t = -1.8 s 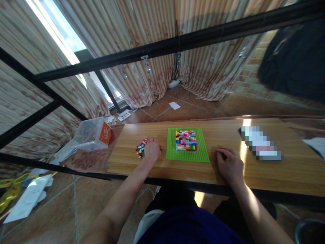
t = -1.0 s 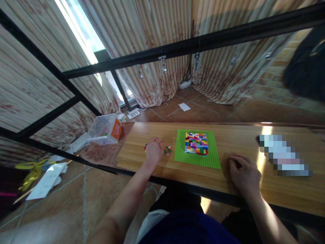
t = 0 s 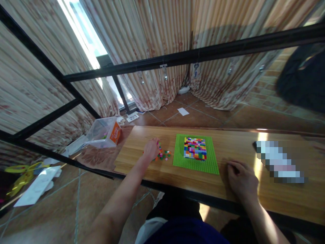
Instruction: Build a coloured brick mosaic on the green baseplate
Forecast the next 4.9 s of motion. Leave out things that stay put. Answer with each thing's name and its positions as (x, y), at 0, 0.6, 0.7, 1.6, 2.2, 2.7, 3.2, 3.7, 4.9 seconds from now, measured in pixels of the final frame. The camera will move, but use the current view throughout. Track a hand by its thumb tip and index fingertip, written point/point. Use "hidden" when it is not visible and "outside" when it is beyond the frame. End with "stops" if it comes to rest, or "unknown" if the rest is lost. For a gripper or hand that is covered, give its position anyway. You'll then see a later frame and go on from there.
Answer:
left hand: (157, 145)/(160, 143) (162, 146)/(166, 146) (162, 146)/(165, 147) (159, 145)/(163, 146) (161, 148)/(162, 150) (164, 147)/(163, 152) (153, 149)/(157, 147) (157, 148)/(160, 149) (156, 145)/(160, 147)

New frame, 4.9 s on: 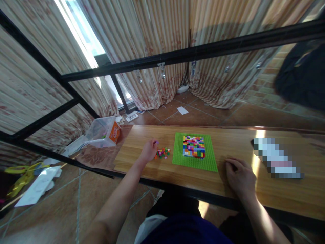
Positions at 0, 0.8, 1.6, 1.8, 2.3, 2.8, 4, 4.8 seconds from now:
left hand: (156, 144)/(159, 145) (154, 139)/(156, 140) (162, 147)/(163, 151) (163, 148)/(164, 151) (153, 142)/(152, 141) (151, 143)/(153, 145) (148, 149)/(152, 151) (150, 147)/(154, 148)

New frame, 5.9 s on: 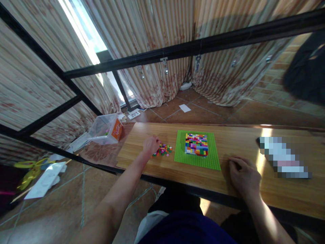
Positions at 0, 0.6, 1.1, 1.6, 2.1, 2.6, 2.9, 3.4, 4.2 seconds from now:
left hand: (159, 142)/(159, 143) (160, 142)/(160, 143) (157, 139)/(160, 139) (153, 139)/(157, 140) (157, 143)/(159, 144) (158, 144)/(159, 146) (161, 149)/(164, 148) (161, 148)/(163, 150) (162, 146)/(164, 146)

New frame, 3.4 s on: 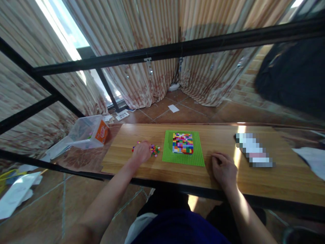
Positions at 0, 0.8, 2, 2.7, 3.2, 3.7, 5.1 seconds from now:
left hand: (150, 149)/(152, 151) (151, 148)/(152, 147) (152, 148)/(152, 148) (151, 147)/(151, 147) (150, 148)/(155, 146) (147, 147)/(150, 148) (147, 159)/(151, 158)

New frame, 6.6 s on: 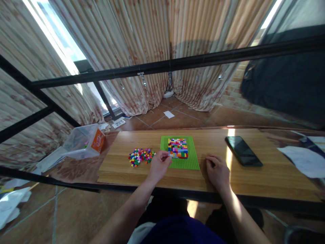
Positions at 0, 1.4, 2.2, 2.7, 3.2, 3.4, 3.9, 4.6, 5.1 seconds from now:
small light-coloured brick: (169, 155) (181, 149) hidden hidden hidden hidden hidden hidden hidden
small toy brick: hidden hidden hidden hidden hidden hidden (144, 162) (167, 154) (182, 151)
left hand: (171, 158)/(170, 157) (183, 152)/(186, 153) (182, 152)/(183, 150) (182, 154)/(185, 154) (184, 157)/(186, 155) (169, 160)/(171, 155) (146, 164)/(147, 163) (166, 157)/(170, 156) (181, 153)/(184, 153)

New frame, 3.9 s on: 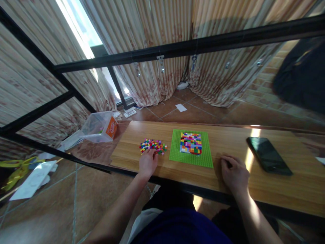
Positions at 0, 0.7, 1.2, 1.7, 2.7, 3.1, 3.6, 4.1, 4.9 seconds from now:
small toy brick: (154, 152) (179, 148) (195, 146) (195, 145) hidden hidden hidden hidden hidden
small toy brick: hidden hidden hidden hidden hidden hidden (159, 152) (179, 148) (193, 144)
left hand: (156, 154)/(157, 154) (177, 150)/(182, 149) (194, 148)/(197, 148) (194, 148)/(196, 146) (196, 150)/(197, 150) (175, 153)/(178, 149) (157, 156)/(161, 151) (177, 150)/(181, 149) (193, 148)/(196, 149)

